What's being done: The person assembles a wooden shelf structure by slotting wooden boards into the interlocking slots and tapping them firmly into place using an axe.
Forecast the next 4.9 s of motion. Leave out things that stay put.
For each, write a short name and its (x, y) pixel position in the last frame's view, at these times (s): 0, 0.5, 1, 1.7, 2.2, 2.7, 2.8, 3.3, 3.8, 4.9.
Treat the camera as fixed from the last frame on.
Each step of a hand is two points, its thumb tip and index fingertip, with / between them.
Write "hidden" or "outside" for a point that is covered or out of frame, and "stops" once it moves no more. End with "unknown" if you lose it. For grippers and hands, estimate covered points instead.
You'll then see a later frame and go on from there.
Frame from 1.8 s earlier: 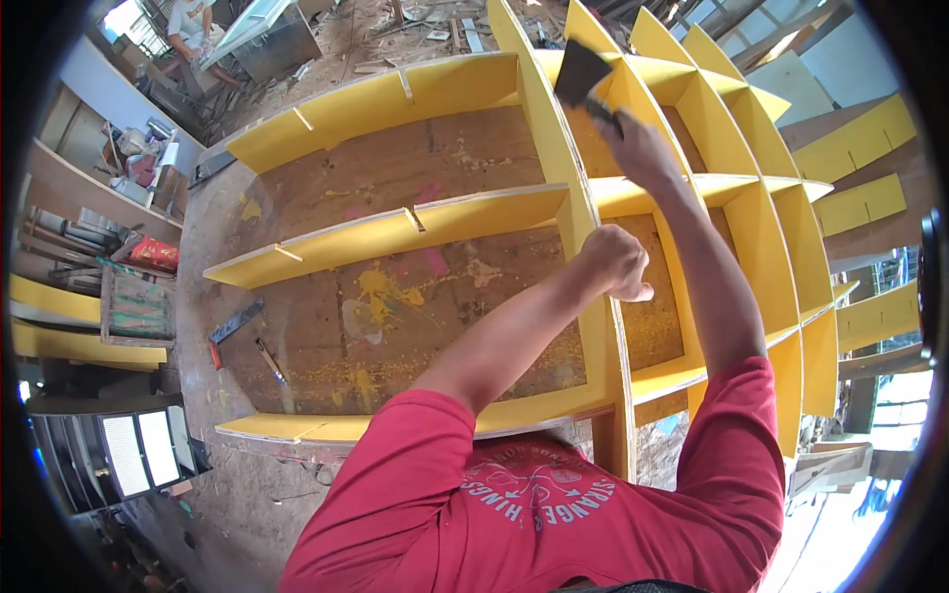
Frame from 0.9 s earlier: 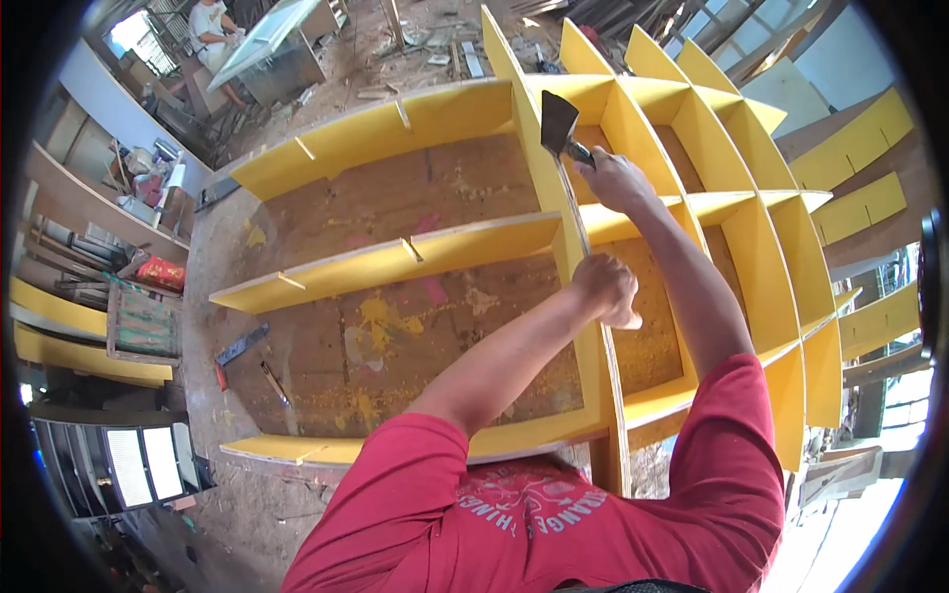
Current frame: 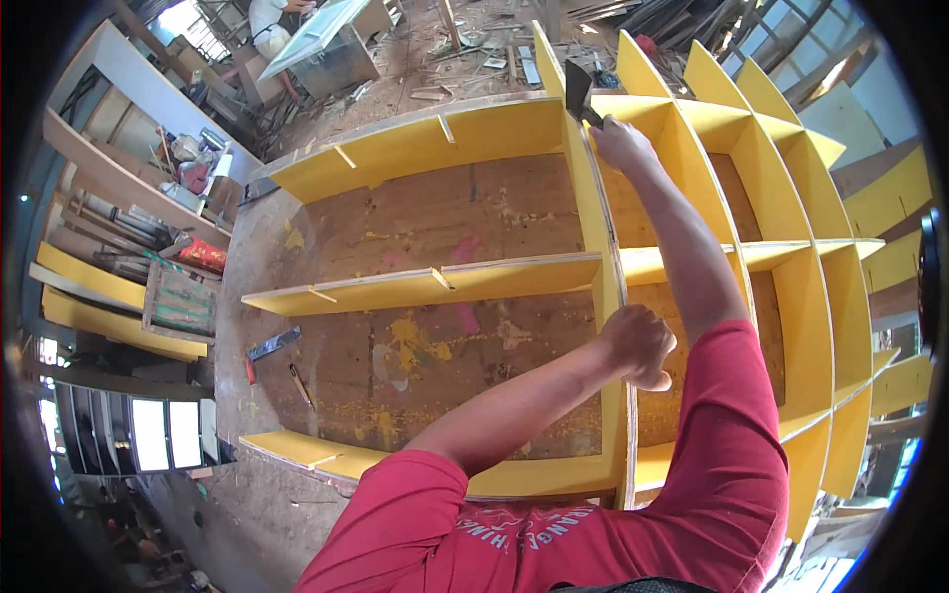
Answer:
black-headed axe: (587, 110) (607, 143) (645, 269) (642, 266) (650, 271) (666, 483) (655, 497) (590, 552) (504, 584) (332, 538)
yellow slotted cross board: (605, 264) (613, 268) (613, 282) stops
left hand: (649, 380)/(639, 364) (652, 376)/(647, 359) (589, 285)/(564, 228) (544, 292)/(529, 235) (541, 284)/(534, 227) (572, 388)/(578, 313) (551, 457)/(571, 394) (460, 488)/(462, 462) (395, 550)/(388, 529) (311, 517)/(309, 500)
right hand: (592, 126)/(607, 131) (616, 158)/(634, 166) (654, 281)/(672, 287) (645, 291)/(666, 293) (650, 295)/(670, 299) (640, 510)/(663, 506) (628, 522)/(651, 519) (569, 559)/(588, 553) (479, 591)/(496, 580) (325, 546)/(337, 539)

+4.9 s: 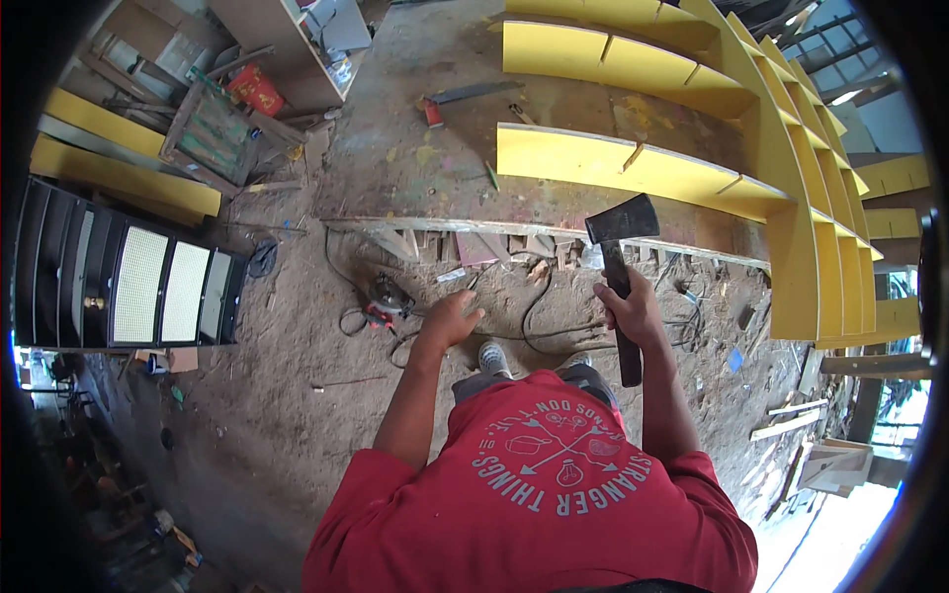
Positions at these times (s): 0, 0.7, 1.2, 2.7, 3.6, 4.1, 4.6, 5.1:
black-headed axe: (617, 267) (677, 203) (720, 185) (794, 120) (798, 72) (778, 75) (763, 84) (815, 115)
yellow slotted cross board: (777, 148) (777, 148) (777, 148) (765, 113) stops
left hand: (482, 313)/(471, 294) (567, 177)/(565, 168) (599, 166)/(584, 143) (793, 214)/(790, 186) stops
right hand: (600, 287)/(607, 278) (661, 218)/(665, 218) (709, 192)/(712, 195) (796, 129)/(798, 131) (791, 76)/(791, 85) (778, 82)/(777, 88) (767, 94)/(772, 100) (807, 115)/(806, 122)

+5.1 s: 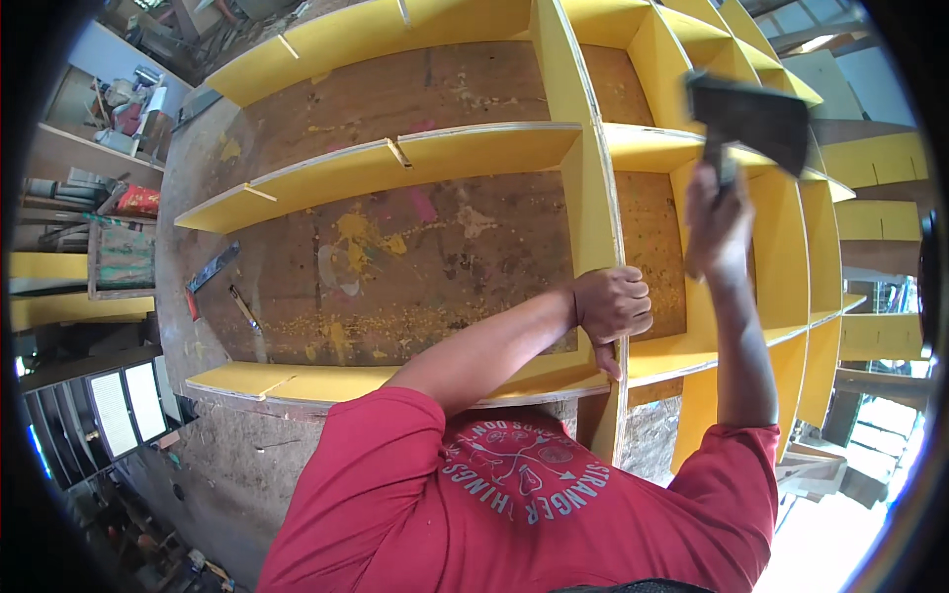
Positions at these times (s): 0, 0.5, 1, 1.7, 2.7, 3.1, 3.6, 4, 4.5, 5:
black-headed axe: (724, 156) (641, 179) (610, 93) (654, 52) (693, 174) (648, 119) (640, 51) (617, 65) (672, 94) (684, 140)
right hand: (694, 164)/(697, 173) (641, 205)/(660, 211) (613, 118)/(629, 122) (640, 70)/(656, 85) (664, 202)/(677, 212) (647, 147)/(662, 164) (632, 65)/(647, 87) (622, 87)/(640, 99) (664, 116)/(669, 136) (668, 169)/(676, 180)

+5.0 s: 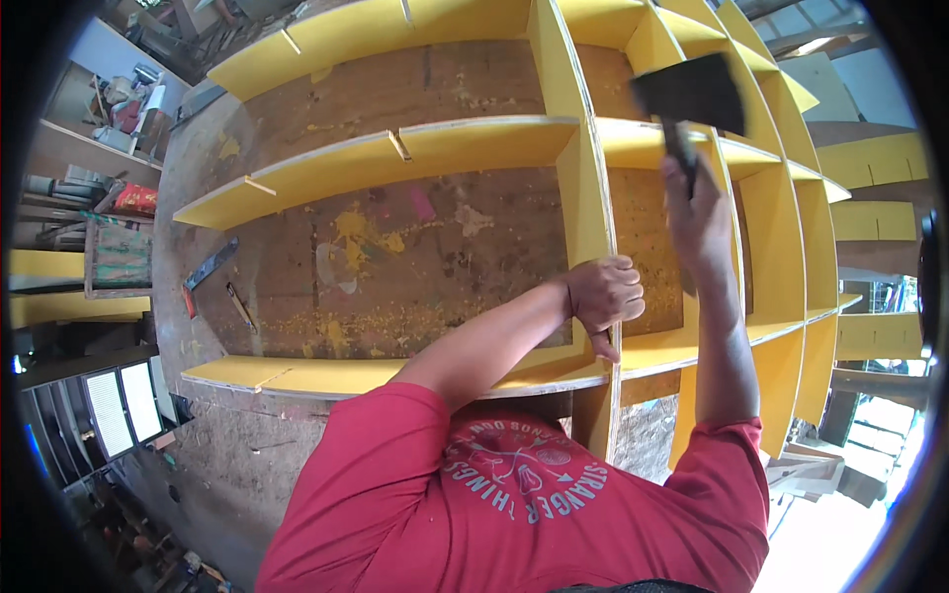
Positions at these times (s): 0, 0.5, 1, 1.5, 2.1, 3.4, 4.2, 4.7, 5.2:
black-headed axe: (681, 136) (662, 62) (644, 58) (595, 86) (621, 188) (588, 50) (555, 2) outside (705, 91)
yellow slotted cross board: (584, 148) (577, 148) (582, 140) (580, 142) (581, 153) (583, 142) (570, 133) (575, 136) (583, 152)
left hand: (615, 361)/(616, 303) (607, 365)/(607, 306) (607, 363)/(610, 304) (608, 355)/(608, 301) (605, 353)/(608, 300) (612, 358)/(612, 302) (625, 234)/(607, 207) (633, 237)/(614, 210) (638, 202)/(624, 195)
right hand: (665, 165)/(673, 176) (642, 83)/(655, 102) (628, 74)/(639, 86) (605, 101)/(619, 109) (632, 218)/(649, 221) (594, 71)/(609, 80) (557, 18)/(569, 27) (559, 13)/(573, 19) (692, 113)/(692, 126)

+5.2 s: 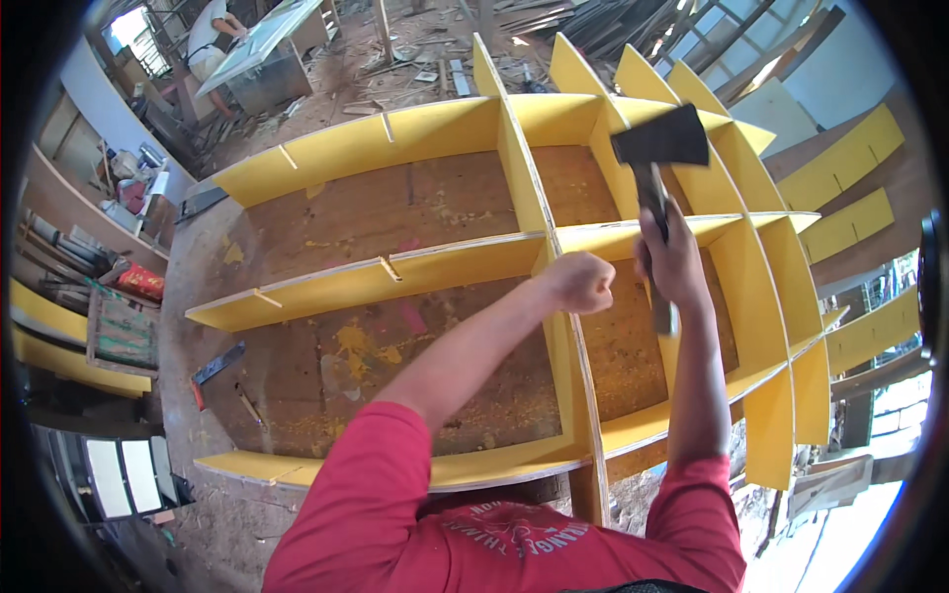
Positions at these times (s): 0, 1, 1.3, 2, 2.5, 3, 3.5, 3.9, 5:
black-headed axe: (652, 185) (590, 245) (576, 251) (591, 225) (604, 245) (568, 253) (561, 250) (569, 244) (571, 247)
yellow slotted cross board: (553, 259) (553, 265) (556, 275) (553, 268) (557, 268) (546, 279) (543, 282) (544, 279) (542, 273)
left hand: (607, 297)/(594, 292) (557, 194)/(548, 201) (559, 202)/(556, 201) (562, 201)/(555, 199) (564, 205)/(563, 202) (556, 205)/(553, 200) (555, 198)/(550, 202) (562, 206)/(555, 199) (560, 192)/(554, 199)
right hand: (642, 212)/(645, 221) (594, 273)/(611, 274) (579, 274)/(597, 280) (586, 255)/(602, 265) (591, 265)/(607, 269) (576, 276)/(594, 281) (566, 277)/(585, 283) (573, 274)/(590, 280) (579, 275)/(595, 286)

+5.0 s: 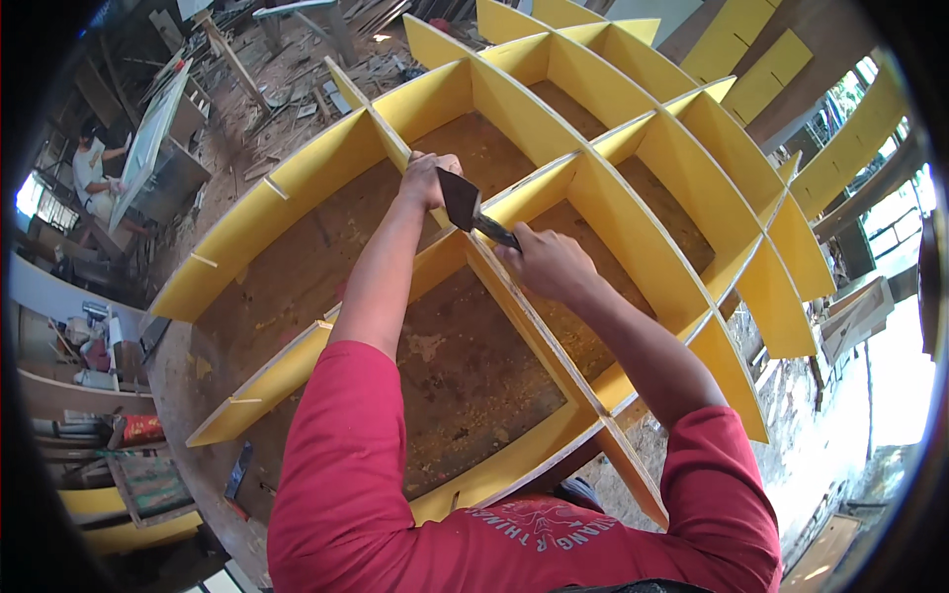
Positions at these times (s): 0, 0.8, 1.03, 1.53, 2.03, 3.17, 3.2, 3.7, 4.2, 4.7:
black-headed axe: (483, 222) (638, 430) (634, 440) (645, 422) (418, 107) (637, 422) (642, 419) (642, 410) (638, 415) (629, 420)
yellow slotted cross board: (477, 252) (481, 253) (481, 253) (481, 253) (481, 253) (497, 286) (496, 286) (497, 288) (500, 291) (515, 319)
left hand: (457, 170)/(455, 179) (584, 339)/(581, 294) (582, 336)/(574, 303) (536, 296)/(521, 253) (445, 247)/(424, 208) (555, 372)/(562, 365) (555, 371)/(561, 364) (554, 367)/(562, 368) (562, 373)/(563, 370) (588, 436)/(582, 367)
right hand: (503, 247)/(525, 249) (627, 465)/(639, 459) (624, 472)/(637, 465) (629, 448)/(637, 438) (434, 136)/(454, 139) (640, 451)/(655, 440) (640, 452)/(655, 441) (647, 441)/(659, 431) (639, 442)/(653, 433) (638, 447)/(651, 434)

